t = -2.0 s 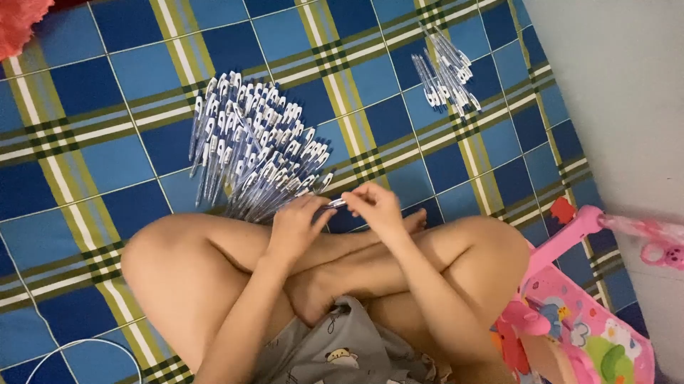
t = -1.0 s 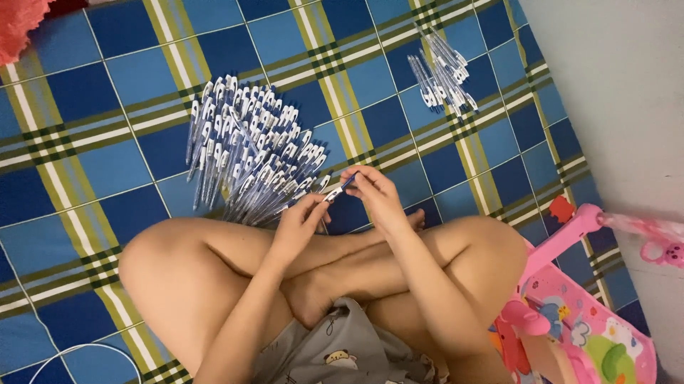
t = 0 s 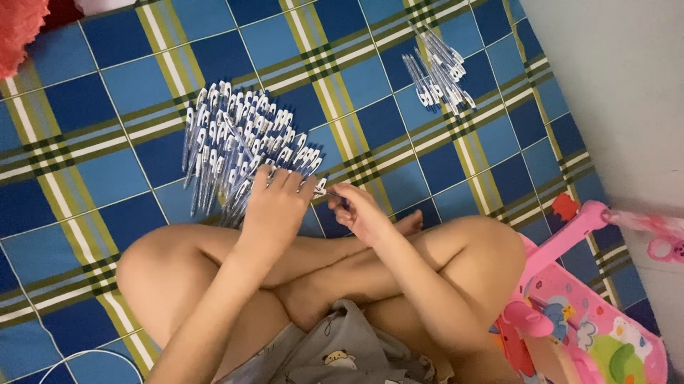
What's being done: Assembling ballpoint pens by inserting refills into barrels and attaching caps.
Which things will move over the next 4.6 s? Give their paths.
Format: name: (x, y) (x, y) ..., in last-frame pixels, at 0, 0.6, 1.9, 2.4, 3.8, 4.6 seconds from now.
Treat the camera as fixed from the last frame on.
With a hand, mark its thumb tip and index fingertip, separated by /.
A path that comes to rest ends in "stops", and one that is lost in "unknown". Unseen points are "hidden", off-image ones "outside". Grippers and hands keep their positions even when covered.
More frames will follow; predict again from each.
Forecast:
clear pen with white clip: (310, 188) (291, 187) (300, 194) (313, 203) (316, 200) (246, 156)
left hand: (301, 186)/(309, 184) (285, 195)/(288, 185) (305, 202)/(304, 192) (315, 209)/(322, 196) (316, 207)/(321, 197) (241, 167)/(245, 155)
right hand: (335, 186)/(327, 188) (350, 174)/(345, 178) (364, 162)/(356, 176) (361, 160)/(355, 171) (340, 181)/(332, 180) (399, 130)/(397, 127)

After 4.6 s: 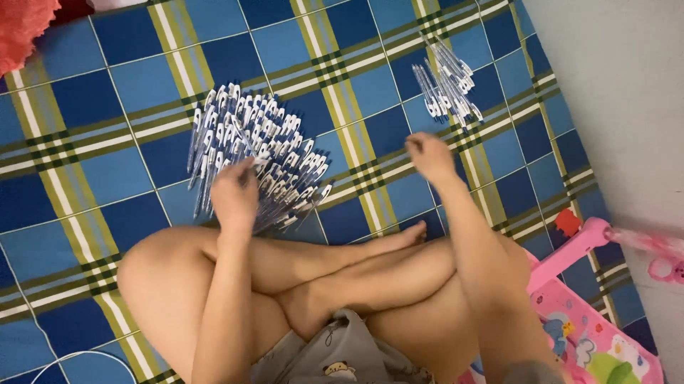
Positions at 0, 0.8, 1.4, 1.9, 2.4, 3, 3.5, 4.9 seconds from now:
clear pen with white clip: hidden (410, 117) (336, 212) (333, 208) (334, 211) (326, 196) (307, 188) (307, 213)
blue pen refill: hidden hidden hidden hidden hidden hidden (333, 195) (352, 194)
left hand: (249, 174)/(254, 162) (235, 171)/(231, 160) (340, 222)/(341, 204) (339, 209)/(345, 207) (342, 216)/(344, 205) (321, 188)/(325, 193) (301, 188)/(307, 183) (317, 204)/(312, 194)
right hand: (407, 144)/(405, 140) (419, 142)/(423, 141) (352, 216)/(352, 213) (346, 198)/(348, 192) (377, 177)/(370, 174) (342, 193)/(335, 197) (347, 199)/(345, 191) (373, 175)/(367, 189)

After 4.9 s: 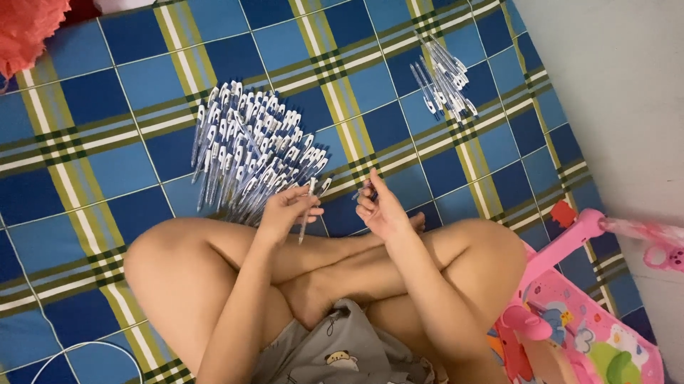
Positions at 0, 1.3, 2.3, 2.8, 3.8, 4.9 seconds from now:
clear pen with white clip: (307, 208) (324, 203) (329, 208) (326, 206) (215, 185) hidden
small bunch of pens: (445, 80) (445, 80) (445, 80) (445, 80) (447, 104) (401, 148)
left hand: (316, 199)/(311, 190) (330, 210)/(333, 193) (339, 212)/(341, 196) (334, 213)/(339, 200) (233, 204)/(220, 186) (254, 191)/(246, 175)
right hand: (371, 169)/(365, 183) (352, 180)/(349, 184) (359, 180)/(354, 177) (339, 189)/(354, 207) (446, 107)/(464, 96) (405, 153)/(411, 149)

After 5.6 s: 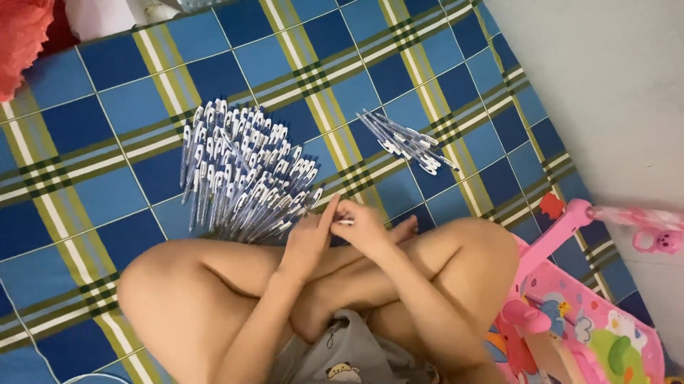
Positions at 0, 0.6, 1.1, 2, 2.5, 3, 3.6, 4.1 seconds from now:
clear pen with white clip: (342, 222) (323, 208) (319, 211) (308, 189) (284, 204) (292, 214) (307, 208) (310, 210)
left hand: (325, 227)/(335, 198) (325, 212)/(328, 203) (326, 215)/(326, 207) (304, 187)/(310, 184) (288, 206)/(296, 191) (297, 211)/(290, 194) (308, 214)/(313, 201) (313, 213)/(317, 200)
right hand: (329, 228)/(335, 216) (332, 192)/(334, 192) (366, 169)/(358, 171) (342, 183)/(337, 182) (352, 177)/(347, 179) (351, 175)/(346, 180) (360, 169)/(347, 178) (321, 190)/(321, 187)

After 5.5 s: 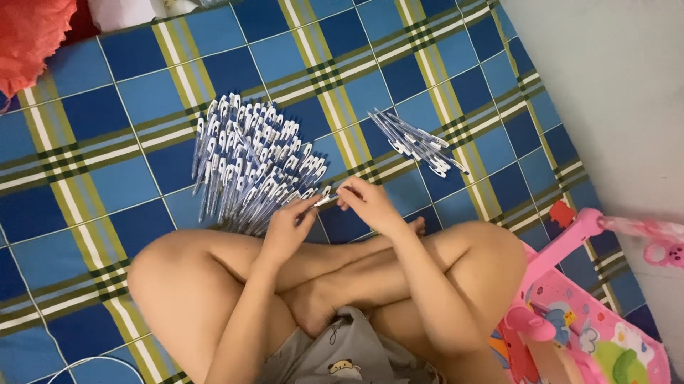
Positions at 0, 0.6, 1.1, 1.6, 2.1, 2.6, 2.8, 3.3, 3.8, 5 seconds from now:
clear pen with white clip: (317, 204) (319, 205) (321, 208) (222, 180) (208, 174) hidden hidden hidden hidden hidden
clear pen with white clip: hidden hidden hidden hidden hidden (425, 159) (401, 157) (338, 214) (339, 216) (301, 183)
left hand: (314, 212)/(322, 199) (315, 209)/(326, 200) (320, 214)/(328, 202) (226, 191)/(231, 177) (230, 185)/(214, 169) (284, 191)/(280, 171) (320, 206)/(324, 184) (342, 223)/(343, 214) (342, 221)/(344, 212) (297, 186)/(305, 179)
right hand: (341, 188)/(336, 198) (343, 192)/(333, 188) (328, 192)/(342, 222) (429, 177)/(434, 171) (432, 183)/(446, 170) (431, 175)/(434, 177) (413, 177)/(409, 172) (357, 198)/(353, 194) (396, 170)/(382, 169) (361, 189)/(357, 183)

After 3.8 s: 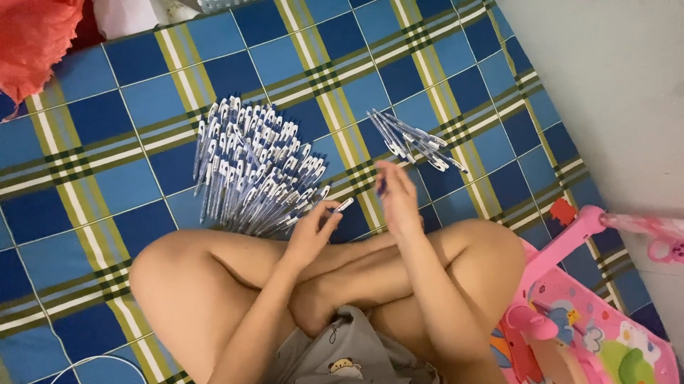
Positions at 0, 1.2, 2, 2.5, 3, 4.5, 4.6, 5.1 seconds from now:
clear pen with white clip: (337, 211) (298, 178) (309, 210) (320, 206) (321, 204) (240, 183) (238, 184) hidden
blue pen refill: hidden (338, 182) (345, 184) (354, 186) (344, 191) hidden hidden hidden
left hand: (339, 217)/(341, 207) (294, 181)/(302, 173) (314, 205)/(311, 197) (323, 212)/(327, 200) (321, 212)/(323, 200) (248, 186)/(244, 178) (243, 186)/(237, 178) (269, 182)/(263, 165)
right hand: (391, 165)/(378, 164) (358, 185)/(355, 180) (370, 173)/(362, 183) (378, 168)/(368, 179) (364, 185)/(345, 179) (409, 158)/(417, 156) (407, 158)/(419, 161) (395, 168)/(395, 165)

